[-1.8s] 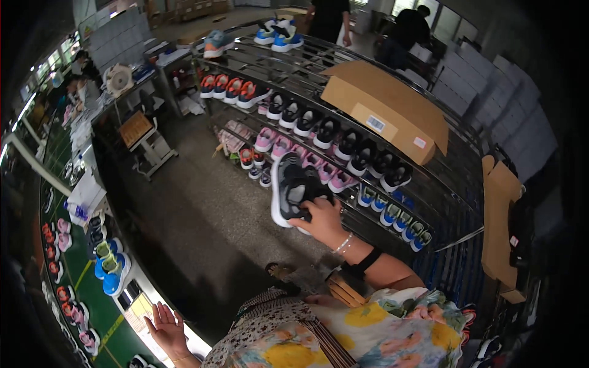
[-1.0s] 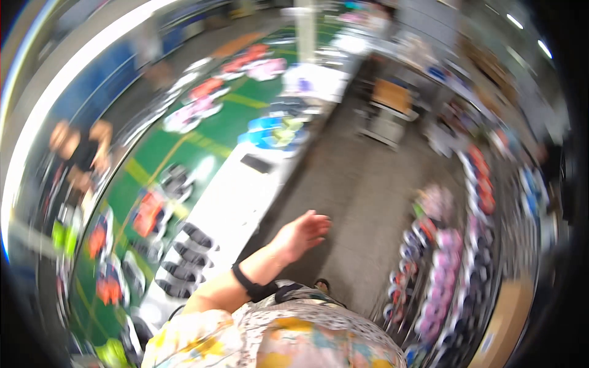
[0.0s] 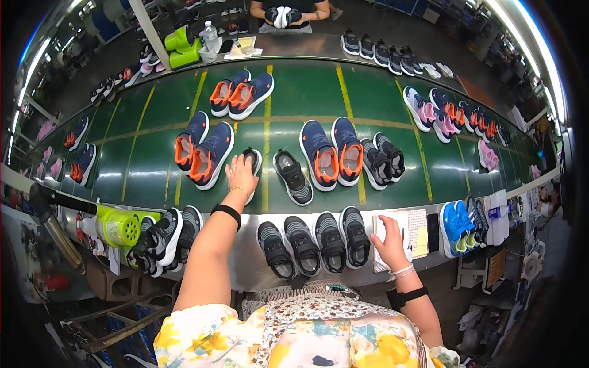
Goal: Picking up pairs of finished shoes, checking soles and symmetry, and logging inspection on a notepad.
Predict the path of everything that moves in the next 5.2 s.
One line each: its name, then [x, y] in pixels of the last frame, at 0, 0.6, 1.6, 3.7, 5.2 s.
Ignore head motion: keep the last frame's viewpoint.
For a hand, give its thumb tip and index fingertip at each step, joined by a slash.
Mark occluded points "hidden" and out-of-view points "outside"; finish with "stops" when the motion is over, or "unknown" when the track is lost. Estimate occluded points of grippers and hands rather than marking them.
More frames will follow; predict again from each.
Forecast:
black striped sneaker: [248, 169] [275, 187] [206, 259] [127, 347] [129, 358]
black striped sneaker: [293, 177] [298, 179] [230, 261] [134, 336] [136, 352]
black striped sneaker: [373, 164] [375, 166] [294, 184] [209, 249] [197, 248]
black striped sneaker: [389, 156] [390, 156] [318, 176] [227, 237] [213, 237]
red pen: [402, 250] [402, 250] hidden hidden [386, 242]
left hand: [255, 179]/[249, 157] [300, 187]/[290, 172] [233, 267]/[223, 256] [132, 343]/[120, 343] [237, 286]/[228, 281]
right hand: [374, 237]/[382, 217] [385, 198]/[386, 181] [306, 211]/[312, 198] [230, 279]/[235, 261] [386, 234]/[386, 229]

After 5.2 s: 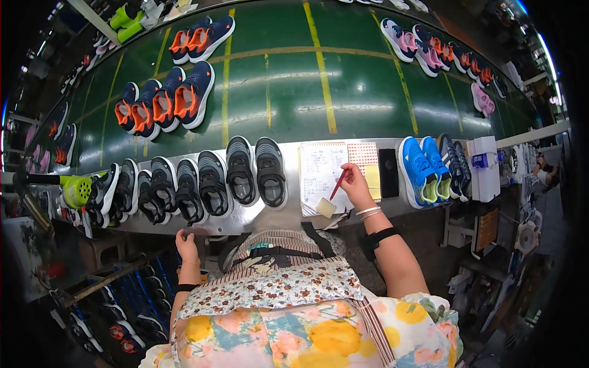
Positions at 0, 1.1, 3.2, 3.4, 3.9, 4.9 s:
black striped sneaker: [150, 196] [150, 196] [139, 204] [127, 203] [147, 183] [154, 174]
black striped sneaker: [165, 184] [165, 184] [176, 181] [161, 181] [190, 166] [207, 172]
red pen: [338, 185] [350, 187] [329, 177] stops
left hand: [191, 234]/[184, 229] [210, 233]/[194, 223] [142, 222]/[143, 212] [132, 221]/[131, 209] [146, 202]/[156, 185] [120, 179]/[178, 162]
right hand: [340, 176]/[339, 170] [328, 182]/[331, 185] [184, 181]/[182, 168] [170, 183]/[162, 176] [204, 178]/[194, 163] [221, 156]/[194, 163]

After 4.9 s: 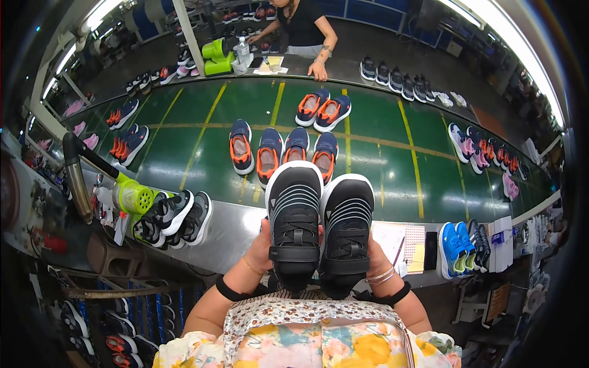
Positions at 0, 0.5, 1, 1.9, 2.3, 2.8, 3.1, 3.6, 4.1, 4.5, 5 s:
black striped sneaker: [294, 224] [291, 230] [290, 226] [292, 226] [291, 227] [293, 226] [292, 227] [299, 207] [294, 191] [268, 186] [270, 185]
black striped sneaker: [346, 233] [344, 233] [344, 228] [346, 224] [346, 225] [346, 224] [347, 223] [347, 211] [351, 199] [369, 195] [372, 194]
left hand: [259, 217]/[312, 218] [256, 224]/[311, 220] [265, 227]/[276, 207] [276, 221]/[287, 198] [277, 218]/[286, 199] [280, 215]/[287, 198] [281, 214]/[288, 196] [285, 199]/[303, 195] [268, 194]/[284, 190] [271, 199]/[261, 188] [271, 199]/[263, 188]
right hand: [363, 223]/[332, 223] [365, 223]/[332, 221] [370, 236]/[354, 210] [363, 228]/[359, 205] [362, 223]/[357, 205] [362, 220]/[357, 204] [363, 219]/[356, 205] [359, 205]/[336, 203] [376, 200]/[353, 193] [384, 208]/[373, 205] [386, 209]/[376, 205]

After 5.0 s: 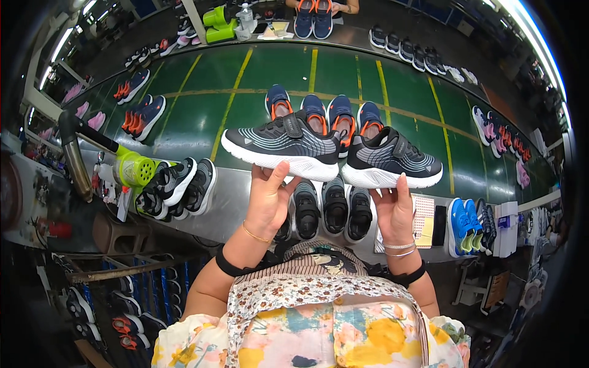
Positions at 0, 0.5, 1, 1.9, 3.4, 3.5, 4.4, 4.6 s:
black striped sneaker: [282, 147] [283, 146] [282, 147] [281, 149] [301, 187] [301, 187] [305, 181] [307, 185]
black striped sneaker: [391, 160] [390, 161] [390, 161] [391, 165] [366, 190] [366, 190] [362, 189] [360, 198]
left hand: [283, 162]/[274, 150] [284, 162]/[277, 150] [281, 162]/[276, 152] [279, 168]/[275, 151] [286, 176]/[300, 163] [286, 176]/[300, 163] [279, 171]/[307, 169] [269, 176]/[322, 176]

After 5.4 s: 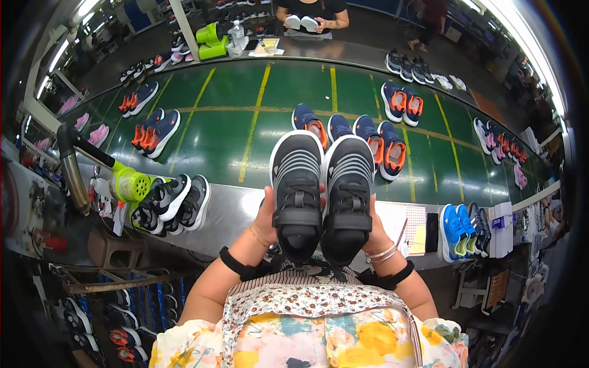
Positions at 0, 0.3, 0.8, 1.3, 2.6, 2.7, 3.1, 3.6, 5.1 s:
black striped sneaker: [297, 193] [295, 190] hidden hidden hidden hidden hidden hidden [426, 302]
black striped sneaker: [348, 198] [342, 197] [344, 204] hidden hidden hidden hidden hidden [418, 328]
red pen: [401, 233] [401, 233] [401, 233] [401, 233] [403, 244] [401, 244] [399, 243] [397, 242] [428, 280]
left hand: [263, 187]/[317, 188] [264, 175]/[307, 173] unknown
right hand: [371, 205]/[334, 195] [351, 199]/[338, 192] [369, 203]/[366, 190] [412, 217]/[411, 207] [387, 235]/[386, 237] [386, 235]/[385, 238] [384, 235]/[384, 239] [383, 236]/[383, 239] [378, 321]/[398, 315]

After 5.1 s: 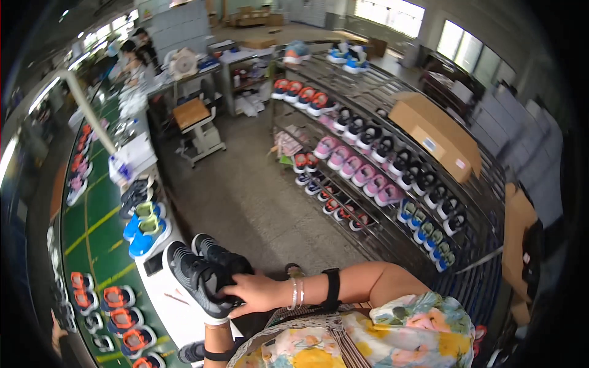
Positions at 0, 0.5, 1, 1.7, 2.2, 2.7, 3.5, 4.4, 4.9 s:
black striped sneaker: [195, 281] [361, 223] [412, 228] [476, 182] [471, 171] [457, 147] [473, 153] [474, 158] [467, 161]
black striped sneaker: [222, 262] [376, 227] [421, 233] [482, 190] [477, 177] [466, 150] [459, 164] [457, 168] [453, 167]
brown cardboard box with barcode label: [434, 134] [434, 134] [434, 134] [437, 137] [427, 125] [344, 76] [297, 206] hidden hidden
right hand: [236, 317]/[222, 296] [362, 237]/[364, 235] [413, 237]/[411, 239] [463, 188]/[469, 197] [465, 181]/[468, 182] [453, 163]/[457, 163] [466, 172]/[468, 175] [465, 184]/[471, 181] [459, 183]/[458, 184]

